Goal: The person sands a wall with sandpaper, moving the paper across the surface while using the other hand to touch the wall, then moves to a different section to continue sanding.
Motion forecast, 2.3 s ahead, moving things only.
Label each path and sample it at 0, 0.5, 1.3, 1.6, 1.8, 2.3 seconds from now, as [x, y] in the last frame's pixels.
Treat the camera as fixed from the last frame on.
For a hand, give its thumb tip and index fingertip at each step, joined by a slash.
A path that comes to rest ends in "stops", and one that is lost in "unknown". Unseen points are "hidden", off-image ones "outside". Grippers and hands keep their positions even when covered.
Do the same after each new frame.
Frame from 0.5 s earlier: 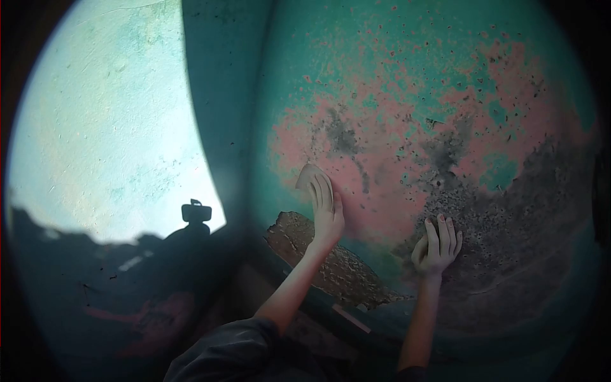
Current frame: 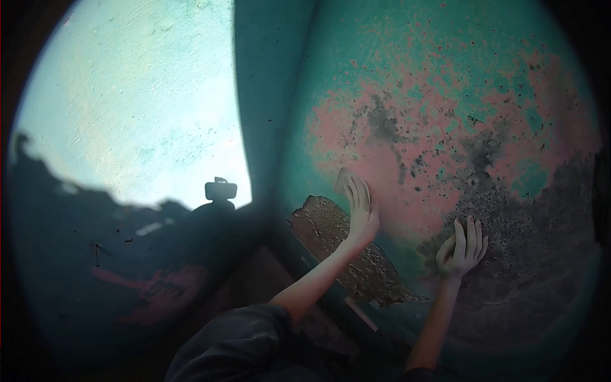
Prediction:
small sheet of sandpaper: [347, 183] [376, 207] [394, 240] [383, 231] [377, 216] [372, 213]
left hand: [375, 200]/[360, 179] [401, 223]/[386, 201] [416, 257]/[404, 237] [410, 244]/[393, 225] [402, 232]/[386, 211] [395, 228]/[378, 208]
right hand: [458, 237]/[459, 221] [481, 258]/[484, 243] [471, 253]/[478, 238] [470, 250]/[477, 235] stops

